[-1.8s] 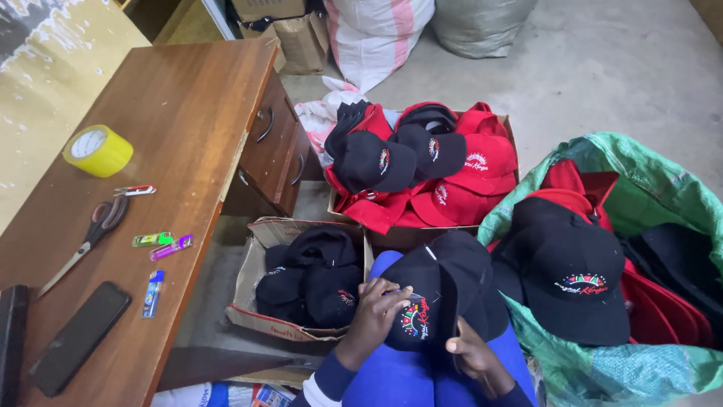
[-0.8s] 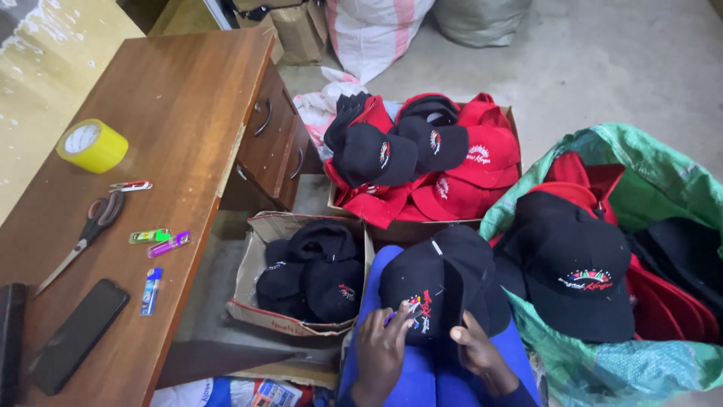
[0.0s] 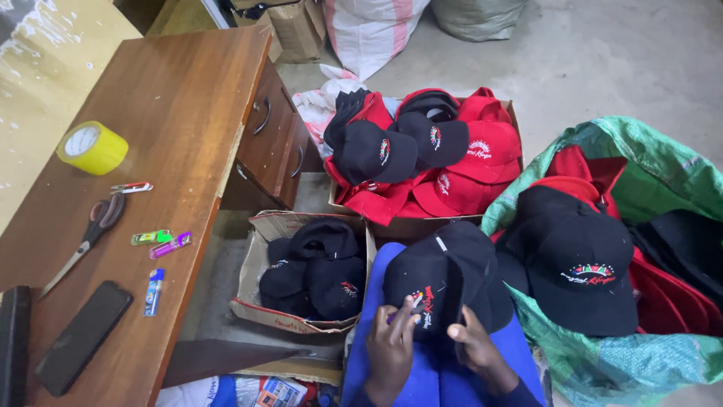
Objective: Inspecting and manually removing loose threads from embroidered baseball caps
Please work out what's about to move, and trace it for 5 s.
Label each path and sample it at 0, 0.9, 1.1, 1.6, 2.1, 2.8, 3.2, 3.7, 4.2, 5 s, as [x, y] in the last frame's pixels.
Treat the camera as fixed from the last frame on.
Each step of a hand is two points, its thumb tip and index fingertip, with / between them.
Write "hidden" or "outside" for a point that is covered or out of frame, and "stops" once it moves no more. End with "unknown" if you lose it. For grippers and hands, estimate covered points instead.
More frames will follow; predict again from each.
left hand: [415, 319]/[412, 300] [411, 317]/[415, 303] [411, 314]/[409, 300] [408, 324]/[406, 305] [409, 323]/[409, 301] [404, 315]/[409, 303] stops
right hand: [450, 330]/[435, 300] [445, 332]/[439, 295] [449, 330]/[439, 296] [466, 311]/[444, 303] [462, 312]/[443, 295] [456, 314]/[441, 289] [457, 315]/[443, 292] [456, 318]/[443, 295] stops

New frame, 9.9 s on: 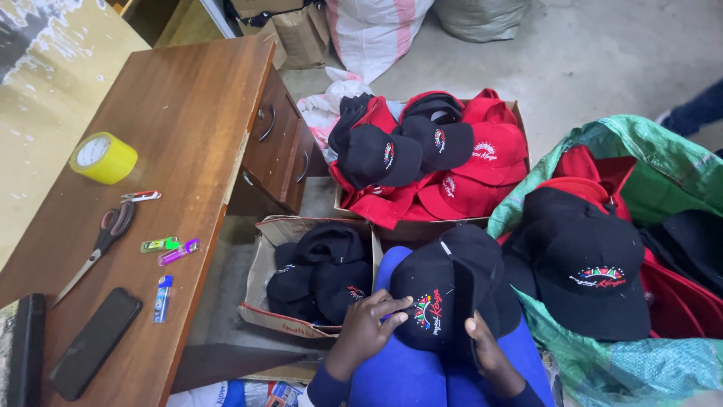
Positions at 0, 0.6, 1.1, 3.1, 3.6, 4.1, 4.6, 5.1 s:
purple thread snips: hidden hidden hidden hidden hidden hidden [418, 342] [406, 315]
left hand: [405, 317]/[409, 301] [401, 314]/[408, 304] [403, 312]/[410, 302] [375, 272]/[370, 243] [409, 281]/[417, 280] [389, 297]/[395, 274] [423, 342]/[420, 308] [408, 319]/[408, 291]
right hand: [469, 321]/[450, 298] [467, 322]/[452, 300] [467, 319]/[449, 298] [482, 328]/[473, 312] [466, 301]/[458, 303] [459, 301]/[453, 296] [473, 298]/[466, 288] [475, 307]/[470, 294]

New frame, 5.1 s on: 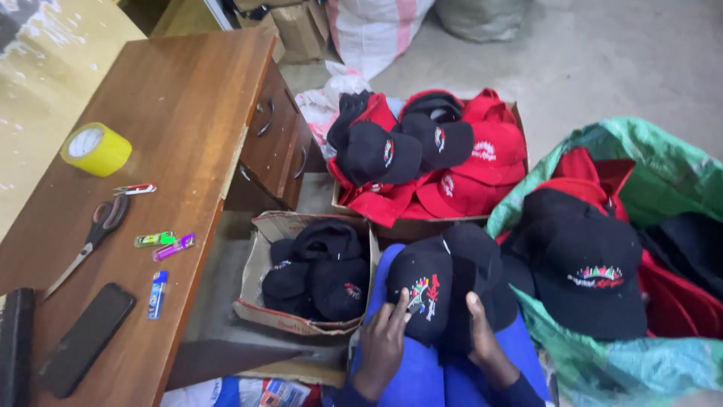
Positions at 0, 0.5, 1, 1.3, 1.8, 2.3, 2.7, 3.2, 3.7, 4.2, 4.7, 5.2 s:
right hand: [471, 310]/[467, 297] [470, 301]/[452, 291] [472, 303]/[453, 293] [472, 302]/[449, 293] [471, 305]/[446, 299] [470, 302]/[450, 294] [473, 301]/[451, 291] [469, 303]/[449, 295] [469, 306]/[446, 286] [476, 304]/[450, 289] stops

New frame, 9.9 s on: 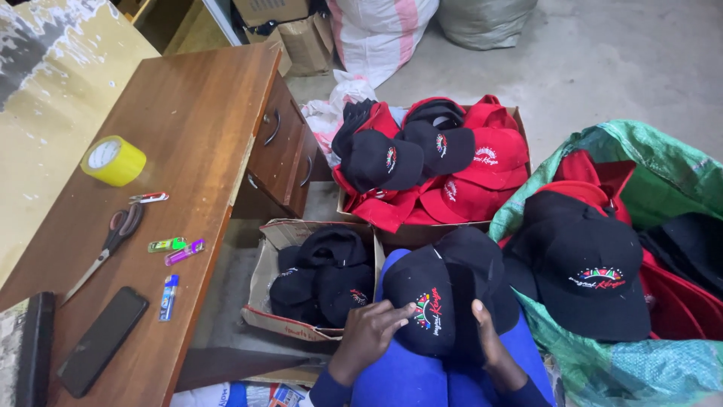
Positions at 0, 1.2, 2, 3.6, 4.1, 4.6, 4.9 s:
black embroidered baseball cap: [429, 303] [430, 302] [426, 302] hidden hidden [453, 309] [440, 295]
purple thread snips: hidden hidden hidden [357, 296] [272, 320] [154, 354] [154, 354]
blue lighter: [168, 297] [168, 297] [168, 297] [168, 297] [168, 297] [188, 274] [319, 291]
left hand: [403, 320]/[414, 307] [402, 325]/[414, 304] [405, 328]/[413, 306] [367, 290]/[378, 289] [168, 326]/[161, 306] [179, 290]/[182, 283] [307, 301]/[320, 298]
right hand: [476, 301]/[448, 302] [474, 296]/[447, 289] [474, 294]/[459, 291] unknown

